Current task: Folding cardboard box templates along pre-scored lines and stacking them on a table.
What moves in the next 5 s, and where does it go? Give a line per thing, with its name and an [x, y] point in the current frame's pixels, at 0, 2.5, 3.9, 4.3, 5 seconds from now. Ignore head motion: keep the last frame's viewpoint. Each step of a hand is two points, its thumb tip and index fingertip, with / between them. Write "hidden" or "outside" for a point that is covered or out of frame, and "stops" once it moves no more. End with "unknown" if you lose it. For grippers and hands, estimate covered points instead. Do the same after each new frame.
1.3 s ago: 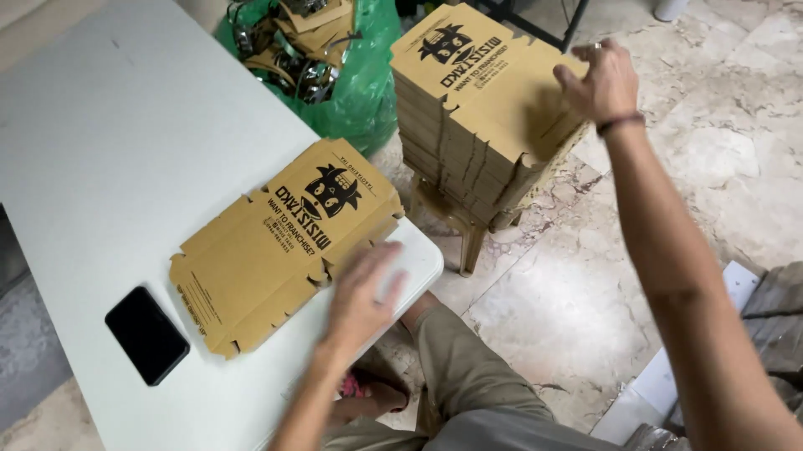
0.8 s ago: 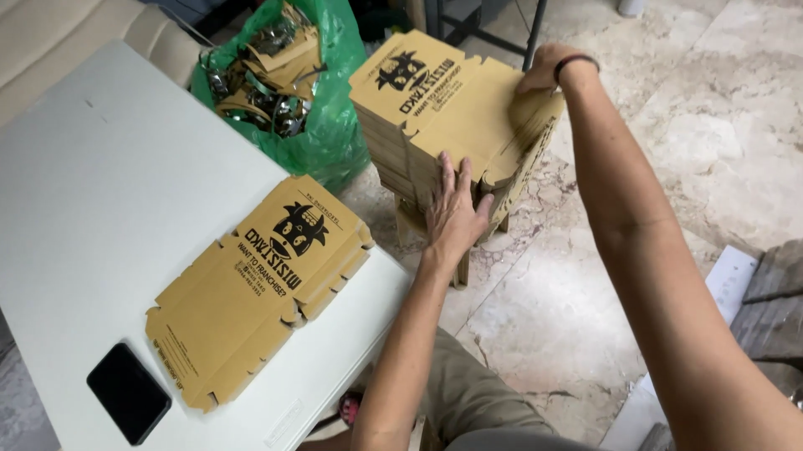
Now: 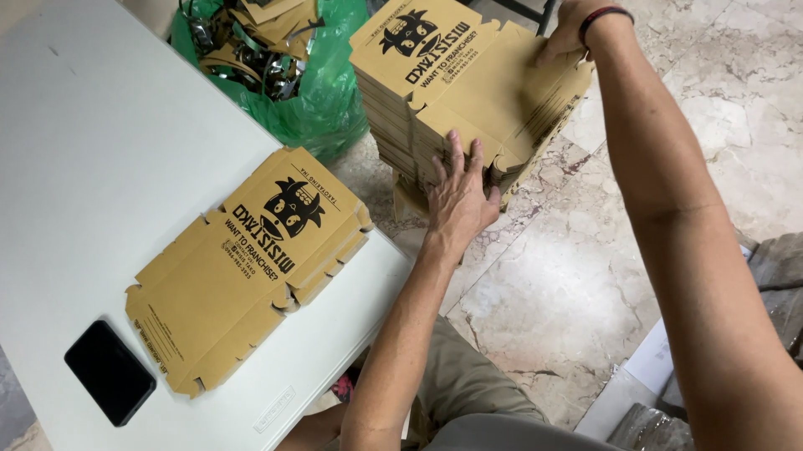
bundle of printed cardboard box templates: [467, 78] [471, 77] [473, 70] [477, 101] [447, 371]
left hand: [497, 190]/[475, 137] [490, 202]/[476, 144] [500, 196]/[472, 143] [428, 230]/[428, 209] outside/[342, 414]
right hand: [535, 66]/[565, 54] [509, 46]/[531, 38] [521, 33]/[527, 26] [533, 77]/[530, 82] outside/[489, 425]

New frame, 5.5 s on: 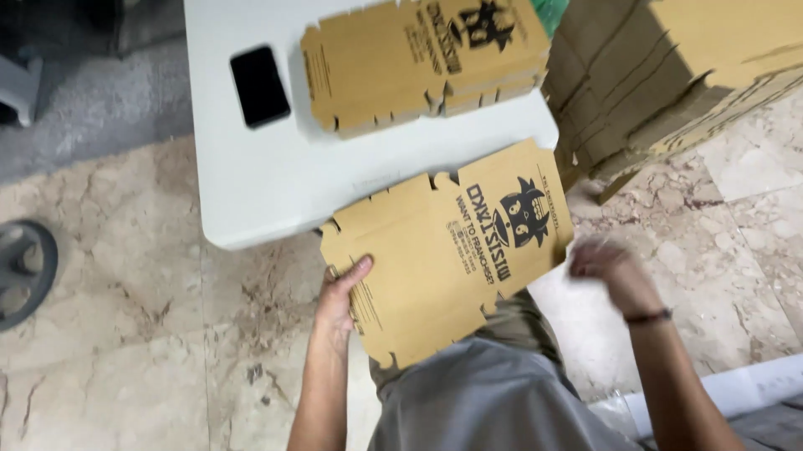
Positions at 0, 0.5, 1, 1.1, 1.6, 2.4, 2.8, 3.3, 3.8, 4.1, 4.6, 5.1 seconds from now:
bundle of printed cardboard box templates: [445, 248] [459, 272] [451, 285] [453, 284] [460, 269] [492, 333] [466, 325] [413, 318] [404, 348] [416, 350] [400, 356] [408, 357]
left hand: [372, 255]/[369, 247] [372, 306]/[366, 292] [382, 311]/[354, 270] [380, 310]/[356, 274] [380, 300]/[373, 291] [444, 323]/[442, 284] [391, 308]/[410, 285] [333, 332]/[338, 316] [371, 270]/[376, 278] [368, 293]/[381, 321] [354, 290]/[357, 330] [358, 291]/[358, 331]
right hand: [572, 257]/[560, 262] [560, 260]/[565, 240] [547, 271]/[553, 225] [548, 265]/[557, 223] [545, 257]/[556, 241] [507, 221]/[498, 206] [474, 237]/[483, 256] [428, 253]/[456, 257] [387, 308]/[420, 292] [384, 337]/[414, 315] [371, 344]/[394, 318] [376, 346]/[407, 317]

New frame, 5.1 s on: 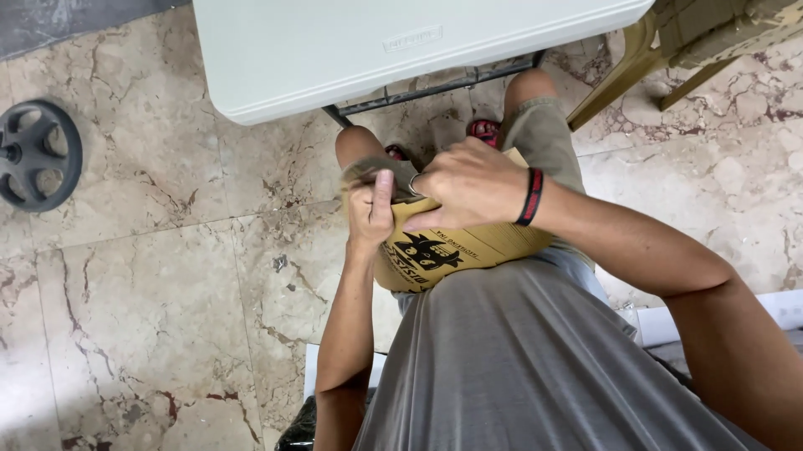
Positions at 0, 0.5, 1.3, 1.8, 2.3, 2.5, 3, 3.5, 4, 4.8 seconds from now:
left hand: [386, 173]/[385, 217] [365, 192]/[377, 227] [364, 194]/[378, 230] [366, 195]/[378, 227] [368, 193]/[380, 228] [367, 193]/[378, 227] [369, 194]/[378, 227] stops
right hand: [406, 230]/[441, 203] [513, 245]/[498, 232] [508, 217]/[494, 195] [504, 241]/[488, 215] [499, 227]/[493, 213] [495, 223]/[484, 207] [492, 237]/[470, 209] [502, 208]/[475, 195] [489, 231]/[470, 203] [485, 231]/[466, 199]

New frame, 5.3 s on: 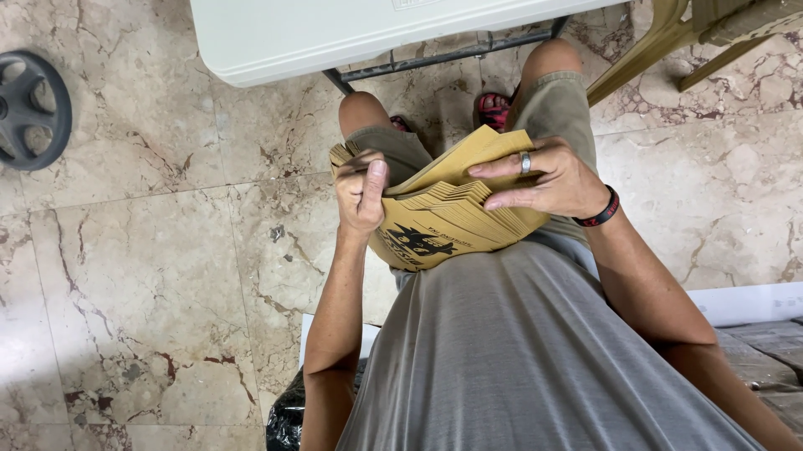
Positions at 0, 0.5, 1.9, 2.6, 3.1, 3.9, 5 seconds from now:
bundle of printed cardboard box templates: [437, 210] [433, 211] [425, 208] [427, 209] [426, 209] [447, 194] [450, 83]
left hand: [377, 165]/[384, 201] [382, 164]/[386, 202] [388, 163]/[379, 199] [388, 163]/[377, 199] [389, 162]/[378, 199] [487, 109]/[467, 97] [291, 134]/[264, 112]
right hand: [487, 210]/[477, 175] [488, 187]/[472, 173] [478, 176]/[450, 168] [467, 204]/[453, 167] [463, 183]/[448, 174] [513, 162]/[540, 122] [679, 35]/[700, 14]

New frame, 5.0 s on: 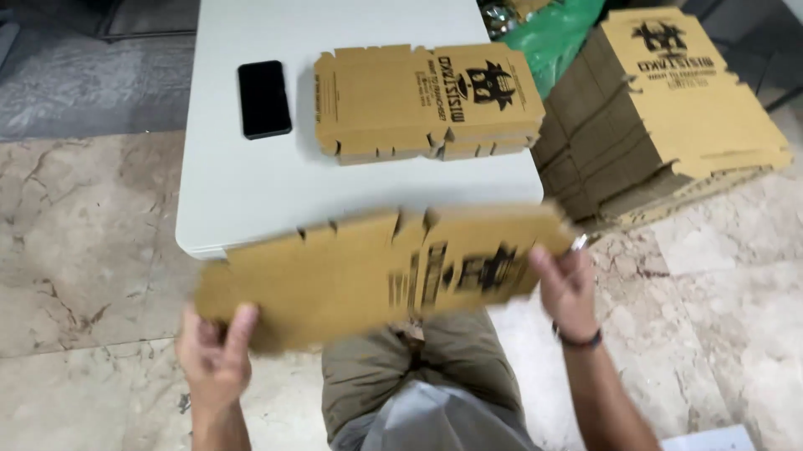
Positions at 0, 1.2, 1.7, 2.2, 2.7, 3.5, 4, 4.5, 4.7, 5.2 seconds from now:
bundle of printed cardboard box templates: [386, 273] [408, 142] [402, 139] [410, 136] [408, 79] [430, 91] [430, 90] [425, 92] stops
bundle of printed cardboard box templates: [693, 94] [693, 94] [693, 94] [693, 94] [693, 94] [693, 94] [693, 94] [693, 94] [693, 94] [690, 67]
left hand: [249, 307]/[228, 287] [295, 174]/[238, 131] [282, 182]/[236, 140] [289, 181]/[263, 142] [308, 70]/[302, 45] [343, 154]/[319, 120] [346, 161]/[329, 147] [348, 166]/[320, 134] [311, 157]/[295, 156] [273, 176]/[274, 174]
right hand: [532, 252]/[541, 241] [533, 147]/[556, 115] [537, 145]/[550, 110] [542, 141]/[549, 115] [528, 54]/[532, 43] [544, 117]/[546, 113] [539, 123]/[551, 123] [544, 127]/[548, 128] [615, 95]/[621, 111] [697, 134]/[721, 126]

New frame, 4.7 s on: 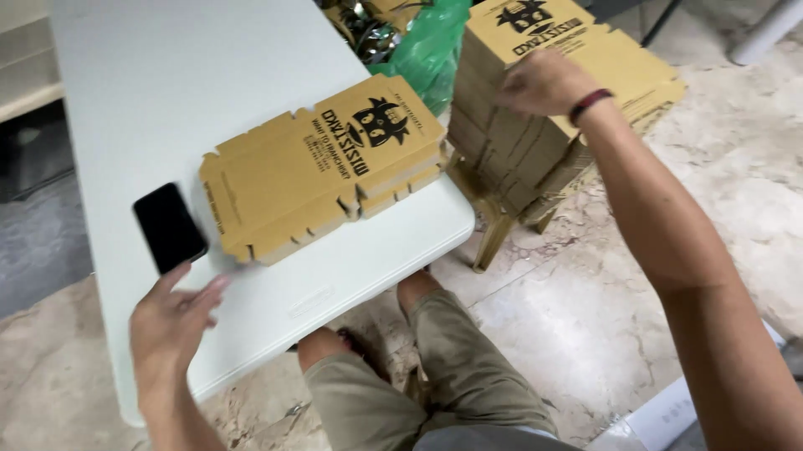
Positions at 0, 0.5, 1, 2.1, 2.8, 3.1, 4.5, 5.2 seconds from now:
bundle of printed cardboard box templates: [580, 53] [548, 55] [568, 59] [590, 64] [589, 180] [582, 190] [582, 207] [380, 353]
left hand: [225, 280]/[213, 281] [200, 308]/[201, 304] [200, 310]/[201, 305] [237, 312]/[238, 302] [492, 255]/[506, 270] [476, 266]/[478, 256] [518, 268]/[506, 251] [321, 360]/[312, 328]
right hand: [503, 90]/[516, 101] [594, 96]/[613, 77] [626, 83]/[679, 76] [664, 61]/[677, 66] [628, 252]/[626, 254] [623, 270]/[624, 258] [595, 282]/[601, 278] [584, 158]/[583, 121]

